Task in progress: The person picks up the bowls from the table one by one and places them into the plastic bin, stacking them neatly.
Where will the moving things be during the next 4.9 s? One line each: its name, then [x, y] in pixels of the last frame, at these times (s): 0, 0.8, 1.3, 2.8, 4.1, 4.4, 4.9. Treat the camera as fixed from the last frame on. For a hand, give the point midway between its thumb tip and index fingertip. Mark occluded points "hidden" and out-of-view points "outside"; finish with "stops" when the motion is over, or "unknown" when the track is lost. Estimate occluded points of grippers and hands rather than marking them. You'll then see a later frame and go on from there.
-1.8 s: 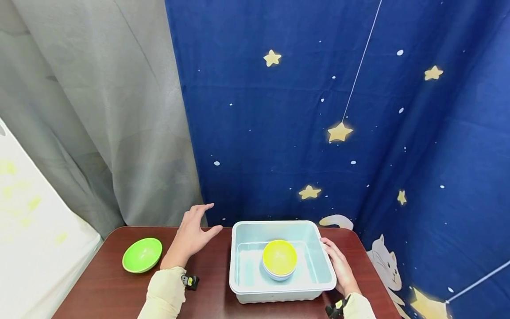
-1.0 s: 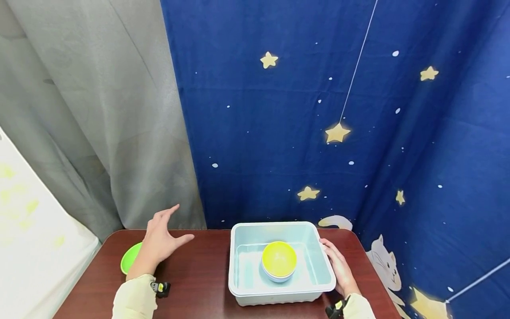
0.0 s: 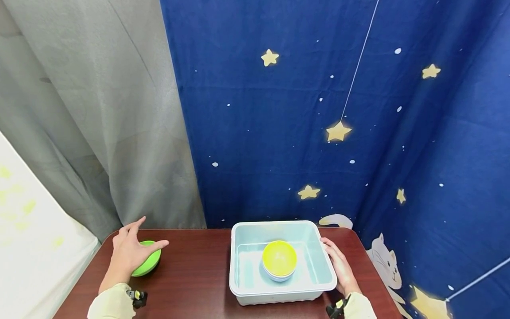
green plastic bowl: [142, 258] [142, 258] [142, 258] [143, 257] [153, 258] [163, 253] [170, 246]
left hand: [149, 230] [146, 242] [149, 246] [148, 248] [158, 247] [168, 245] [176, 237]

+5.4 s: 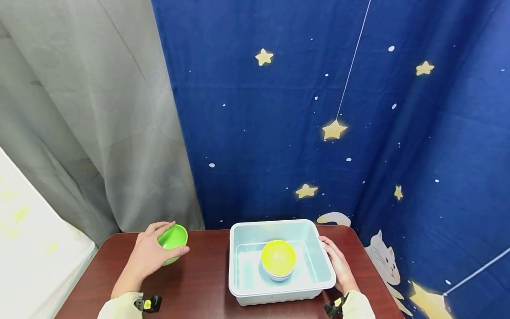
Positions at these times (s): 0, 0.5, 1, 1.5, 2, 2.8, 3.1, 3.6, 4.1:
green plastic bowl: [169, 244] [184, 239] [202, 232] [214, 222] [225, 215] [249, 214] [257, 217] [269, 226] [278, 234]
left hand: [176, 235] [190, 233] [209, 227] [221, 219] [231, 210] [256, 213] [264, 217] [276, 227] [284, 235]

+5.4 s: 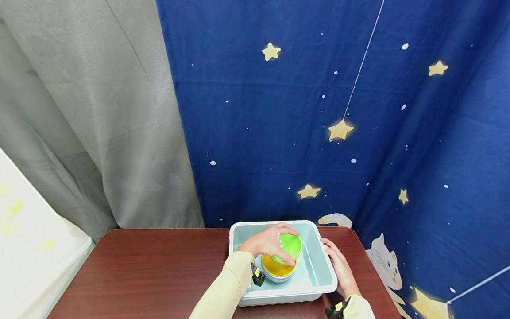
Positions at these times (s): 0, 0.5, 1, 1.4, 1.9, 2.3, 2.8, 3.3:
green plastic bowl: [286, 247] [284, 250] [281, 254] stops
left hand: [294, 251] [291, 255] [290, 260] [289, 262] [288, 263] [290, 260] [290, 252] [287, 242]

